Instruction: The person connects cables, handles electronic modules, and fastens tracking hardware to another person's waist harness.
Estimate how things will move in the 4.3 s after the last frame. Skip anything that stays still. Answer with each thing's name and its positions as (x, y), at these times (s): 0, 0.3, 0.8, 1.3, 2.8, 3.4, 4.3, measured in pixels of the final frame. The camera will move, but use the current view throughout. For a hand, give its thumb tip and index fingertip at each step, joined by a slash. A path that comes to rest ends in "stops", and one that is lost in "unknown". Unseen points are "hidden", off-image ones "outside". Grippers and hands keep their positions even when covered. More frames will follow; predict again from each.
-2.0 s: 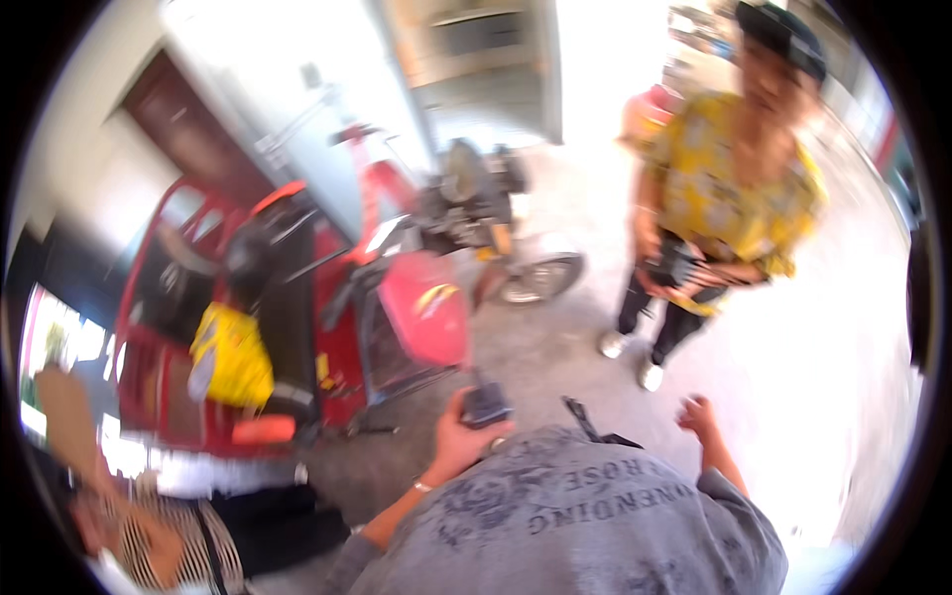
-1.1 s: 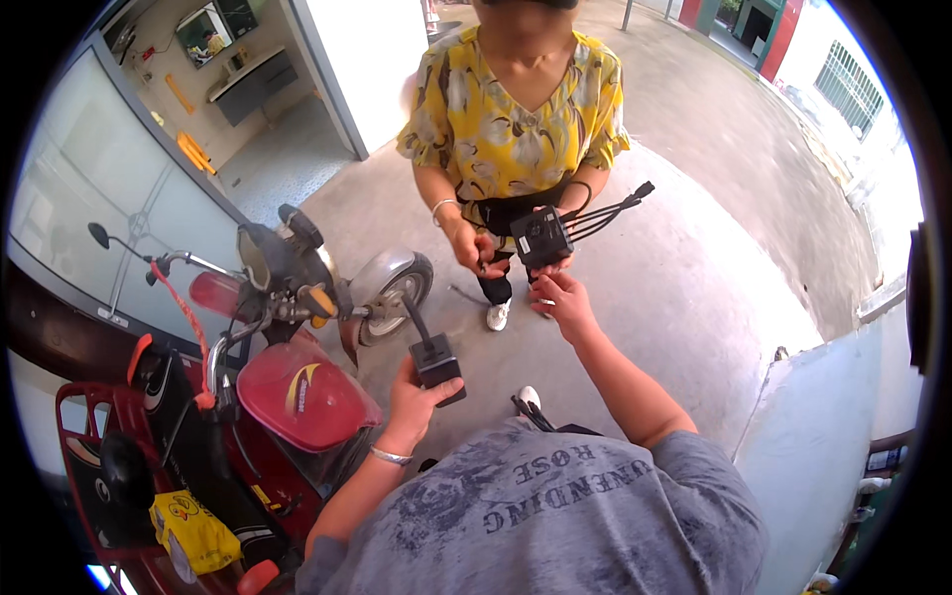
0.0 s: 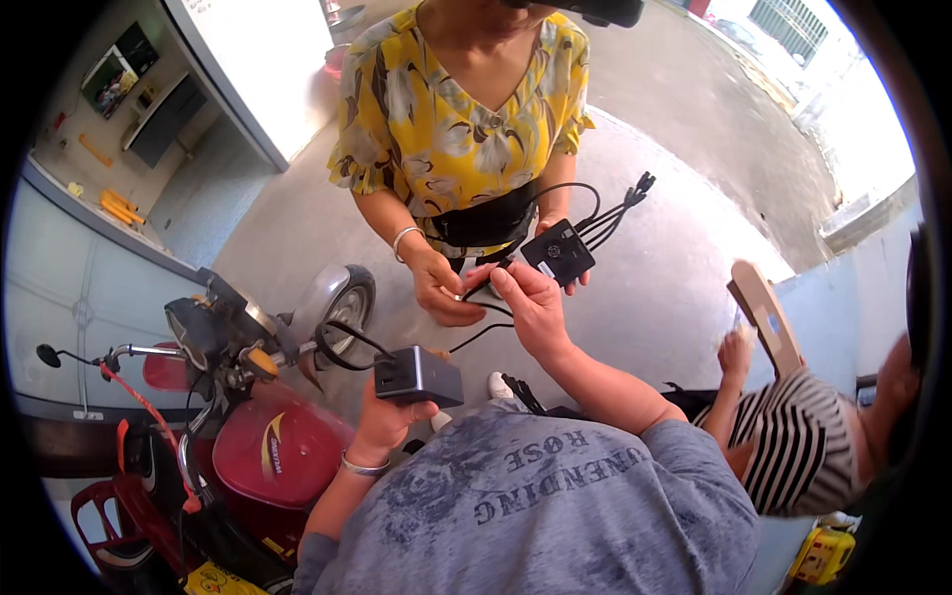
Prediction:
dark gray power bank with loop strap: (418, 378) (420, 374) (425, 381) (427, 361) (445, 363) (462, 367) (487, 413)
black USB cable: (503, 312) (581, 340) (560, 387) (576, 352) (560, 345) (584, 339) (549, 401)
left hand: (439, 411)/(426, 356) (431, 408)/(429, 343) (446, 423)/(439, 354) (454, 393)/(427, 341) (472, 393)/(446, 346) (481, 397)/(459, 347) (504, 443)/(492, 405)
right hand: (495, 271)/(480, 281) (500, 288)/(478, 303) (496, 322)/(495, 318) (498, 384)/(497, 368) (521, 405)/(502, 385) (535, 403)/(531, 393) (532, 390)/(528, 382)

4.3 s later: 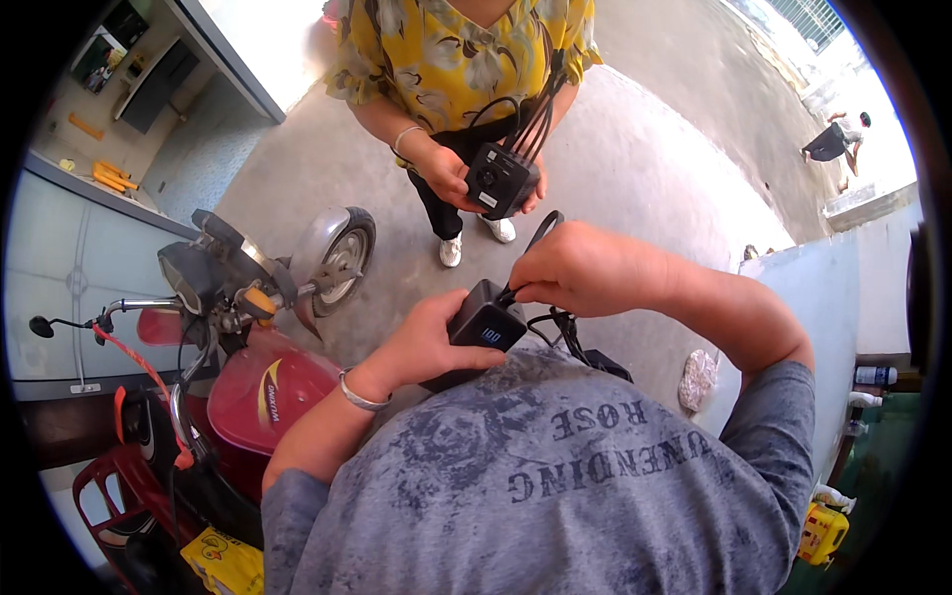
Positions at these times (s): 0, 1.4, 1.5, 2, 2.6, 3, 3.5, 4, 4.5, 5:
dark gray power bank with loop strap: (480, 330) (480, 322) (478, 320) (438, 292) (427, 263) (391, 234) (362, 201) (329, 187) (327, 199) (335, 193)
black USB cable: (547, 315) (552, 291) (551, 288) (529, 251) (556, 276) (463, 211) (476, 241) (453, 275) (452, 293) (455, 293)
left hand: (499, 362)/(486, 323) (497, 353)/(488, 316) (495, 351)/(487, 313) (453, 309)/(450, 272) (446, 297)/(416, 253) (422, 257)/(375, 220) (373, 216)/(331, 172) (335, 187)/(298, 153) (350, 202)/(307, 163) (338, 197)/(310, 156)
right hand: (528, 298)/(524, 290) (526, 274)/(528, 274) (524, 273)/(524, 272) (525, 240)/(512, 220) (486, 234)/(484, 225) (482, 220)/(448, 189) (448, 198)/(440, 176) (408, 193)/(431, 206) (405, 206)/(416, 218) (409, 202)/(430, 215)

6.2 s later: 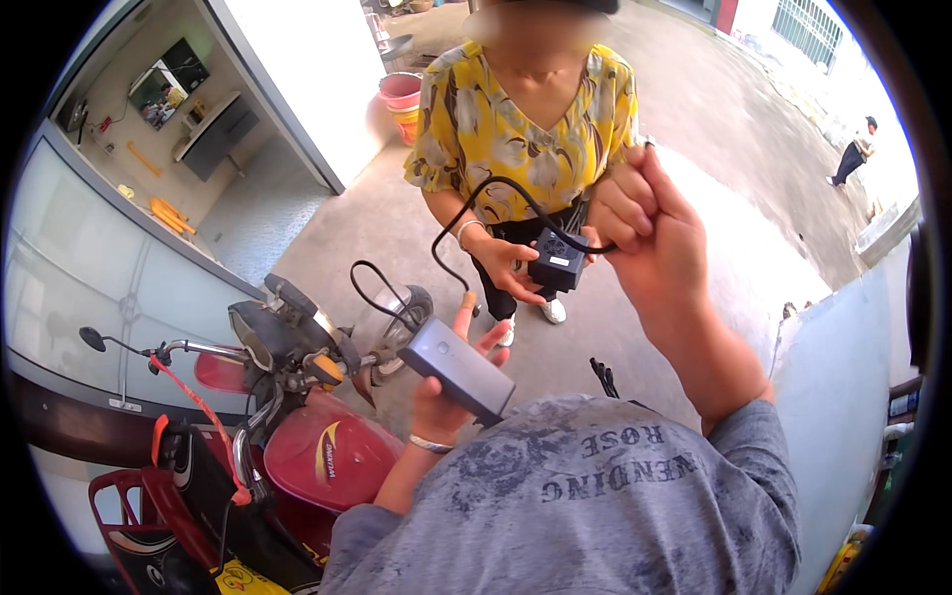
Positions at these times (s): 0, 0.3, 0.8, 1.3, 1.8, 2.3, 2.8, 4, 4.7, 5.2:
dark gray power bank with loop strap: (458, 370) (460, 333) (482, 348) (512, 297) (557, 302) (553, 303) (557, 301) (585, 279) (593, 278) (604, 278)
black USB cable: (512, 184) (597, 295) (625, 356) (571, 341) (625, 238) (629, 255) (649, 199) hidden hidden (667, 239)
left hand: (438, 378)/(463, 301) (433, 345)/(471, 291) (477, 362)/(503, 310) (516, 327)/(528, 264) (560, 346)/(568, 286) (551, 335)/(578, 290) (557, 340)/(579, 286) (604, 320)/(597, 260) (612, 310)/(586, 255) (628, 311)/(601, 256)
right hand: (658, 150)/(645, 162) (693, 218)/(669, 231) (625, 302)/(624, 310) (604, 273)/(597, 282) (628, 239)/(628, 248) (647, 243)/(642, 227) (653, 237)/(649, 224) (647, 201)/(637, 192) (647, 175)/(644, 171) (659, 179)/(653, 179)

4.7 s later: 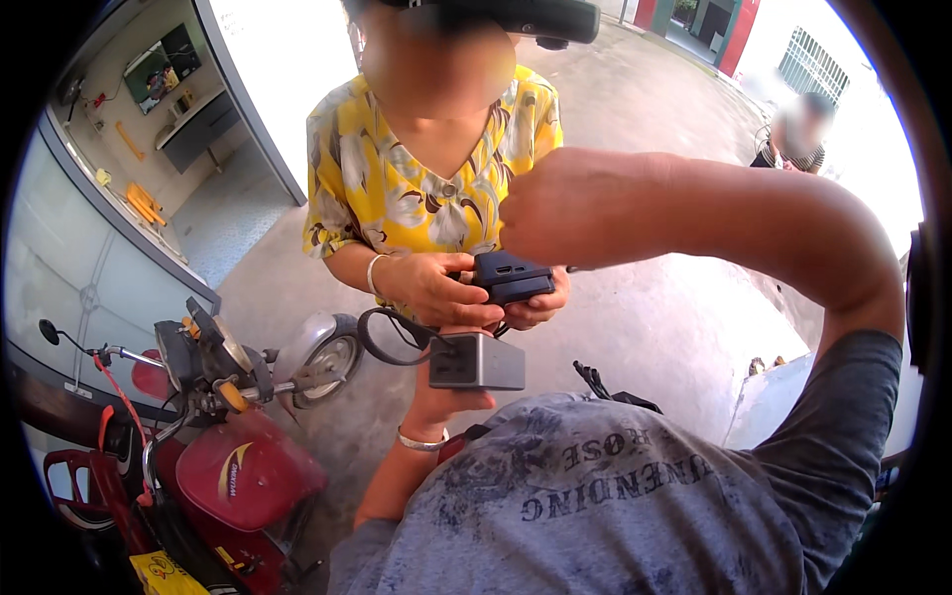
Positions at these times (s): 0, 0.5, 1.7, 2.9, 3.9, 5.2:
dark gray power bank with loop strap: (478, 363) (490, 365) (493, 353) (530, 588) outside outside
black USB cable: hidden (577, 328) (536, 323) (621, 372) outside outside
left hand: (493, 407)/(478, 332) (513, 410)/(494, 336) (523, 391)/(492, 321) outside/(542, 555) outside outside
right hand: (558, 241)/(555, 235) (577, 246)/(570, 245) (535, 204)/(544, 212) (611, 387)/(602, 438) outside outside

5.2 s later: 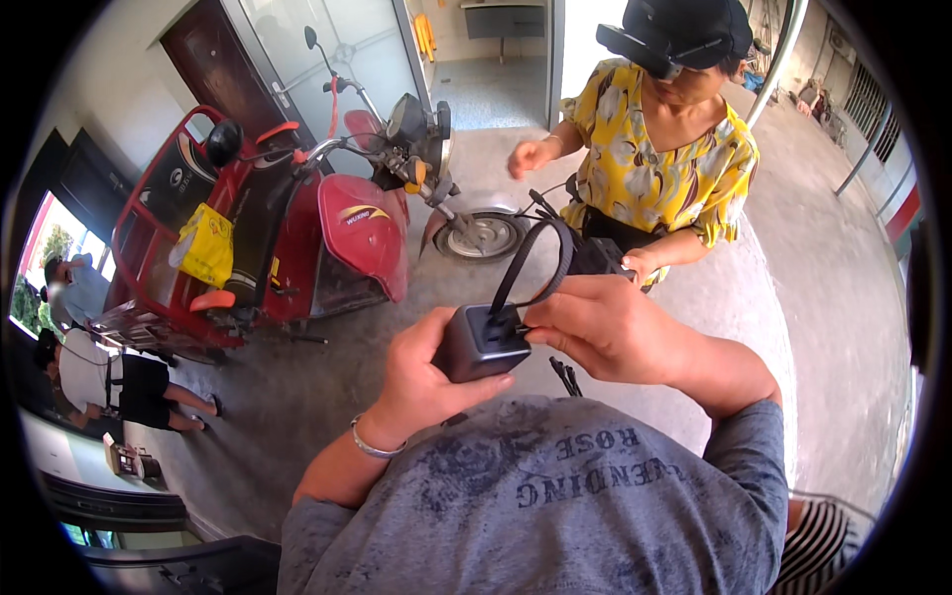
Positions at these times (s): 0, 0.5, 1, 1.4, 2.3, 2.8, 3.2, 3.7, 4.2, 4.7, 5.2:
dark gray power bank with loop strap: (480, 344) (477, 360) (419, 348) (433, 332) (411, 377) (397, 424) (395, 454) (489, 322) (532, 307) (590, 291) (558, 318)
black USB cable: (533, 329) (541, 300) (526, 274) (525, 259) (488, 254) (458, 321) (413, 387) (489, 224) (526, 256) (559, 286) (588, 313)
left hand: (504, 378)/(482, 321) (500, 366)/(485, 331) (416, 329)/(411, 317) (419, 314)/(431, 306) (407, 382)/(409, 346) (397, 439)/(413, 435) (383, 450)/(395, 448) (484, 313)/(482, 305) (536, 304)/(530, 281) (603, 310)/(596, 286) (562, 332)/(553, 308)
right hand: (538, 344)/(539, 325) (559, 313)/(559, 284) (625, 320)/(625, 314) (604, 323)/(609, 308) (585, 339)/(587, 325) (560, 238)/(549, 228) (533, 234)/(511, 238) (587, 273)/(580, 269) (602, 301)/(606, 269) (586, 316)/(590, 266) (632, 285)/(639, 252)

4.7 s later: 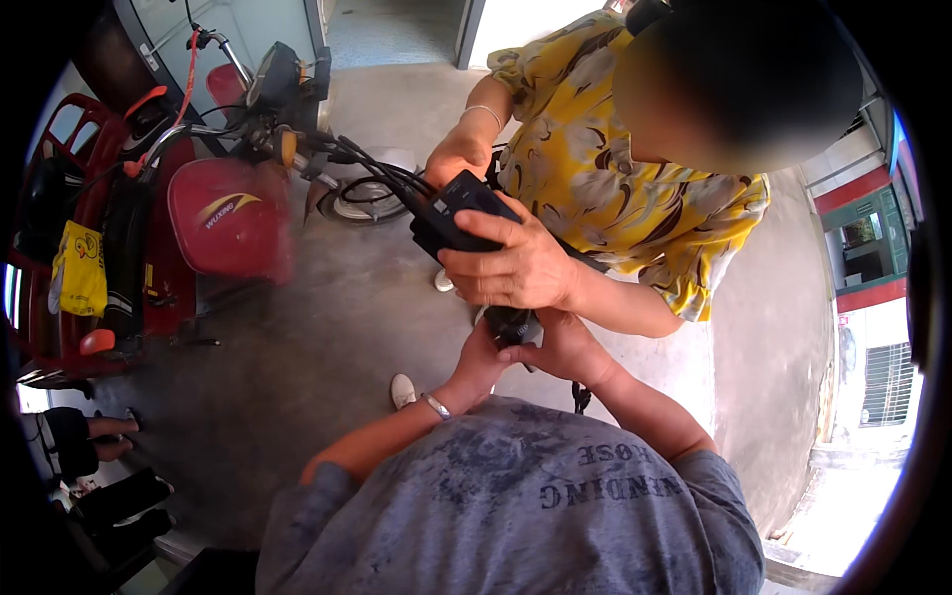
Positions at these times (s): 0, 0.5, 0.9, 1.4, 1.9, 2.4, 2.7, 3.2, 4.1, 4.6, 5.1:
dark gray power bank with loop strap: (510, 324) (468, 336) (468, 338) (532, 343) (586, 320) (608, 300) (655, 346) (674, 357) (679, 352) (658, 349) (603, 282)
black USB cable: (469, 306) (505, 329) (514, 327) (564, 285) (619, 237) (613, 223) (657, 267) (672, 298) (671, 285) (630, 257) (578, 235)
left hand: (527, 347)/(517, 309) (473, 353)/(461, 323) (461, 352)/(461, 312) (506, 350)/(515, 309) (523, 278)/(523, 269) (525, 293)/(530, 285) (560, 454)/(593, 437) (524, 445)/(558, 452) (534, 456)/(564, 447) (547, 466)/(569, 438) (562, 457)/(580, 443)
right hand: (506, 367)/(513, 295) (568, 328)/(580, 280) (507, 369)/(513, 332) (539, 355)/(560, 328) (605, 341)/(629, 310) (628, 311)/(644, 290) (665, 362)/(681, 339) (675, 383)/(696, 353) (691, 374)/(706, 353) (677, 368)/(689, 347) (617, 296)/(635, 269)

